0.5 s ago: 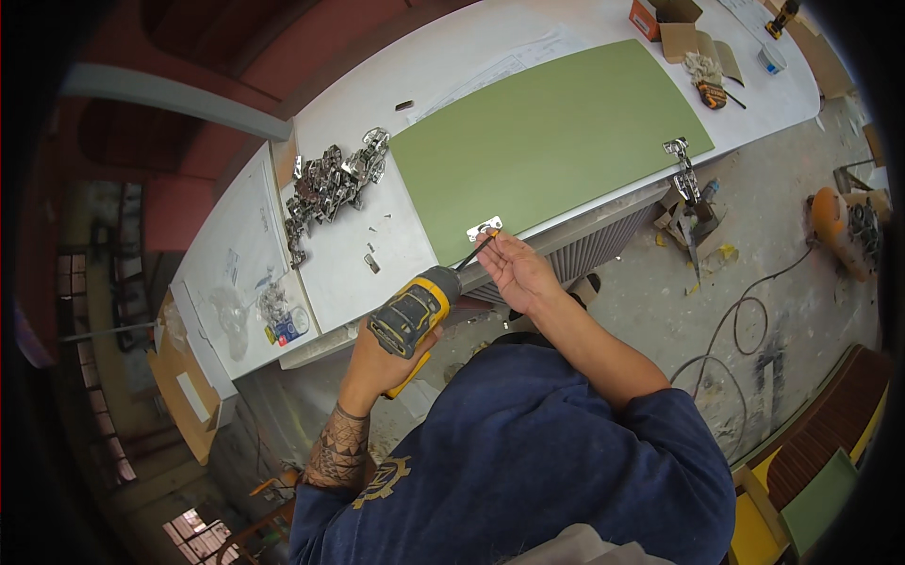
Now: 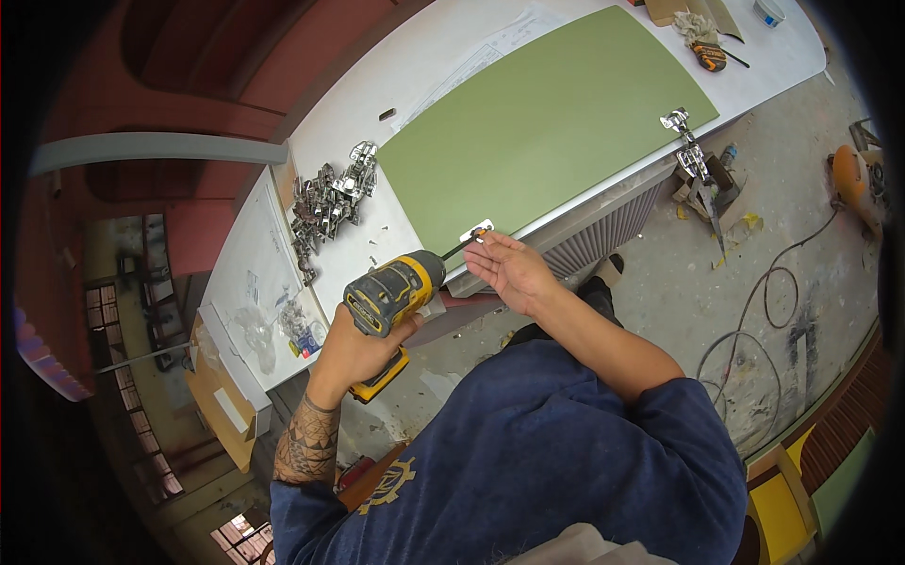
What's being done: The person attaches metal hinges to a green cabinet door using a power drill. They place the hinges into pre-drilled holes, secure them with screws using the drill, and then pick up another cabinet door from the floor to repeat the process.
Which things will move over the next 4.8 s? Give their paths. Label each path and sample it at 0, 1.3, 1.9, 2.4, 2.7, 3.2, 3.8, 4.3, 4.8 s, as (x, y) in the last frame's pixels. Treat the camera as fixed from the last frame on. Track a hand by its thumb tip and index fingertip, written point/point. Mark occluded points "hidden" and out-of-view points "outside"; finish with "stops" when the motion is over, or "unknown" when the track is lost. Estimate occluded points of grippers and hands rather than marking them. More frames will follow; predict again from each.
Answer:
yellow and black cordless drill: (392, 295) (392, 283) (389, 277) (386, 256) (395, 242) (401, 235) (319, 293) (282, 308) (289, 298)
left hand: (420, 317)/(411, 299) (414, 307)/(406, 285) (413, 303)/(405, 282) (403, 292)/(396, 274) (410, 280)/(409, 254) (414, 271)/(412, 246) (353, 300)/(349, 288) (296, 286)/(297, 285) (308, 277)/(303, 283)
right hand: (486, 234)/(477, 233) (488, 234)/(477, 234) (488, 234)/(476, 234) (487, 239)/(475, 238) (499, 246)/(484, 246) (523, 249)/(510, 249) (535, 244)/(523, 247) (672, 142)/(660, 139) (690, 80)/(705, 71)

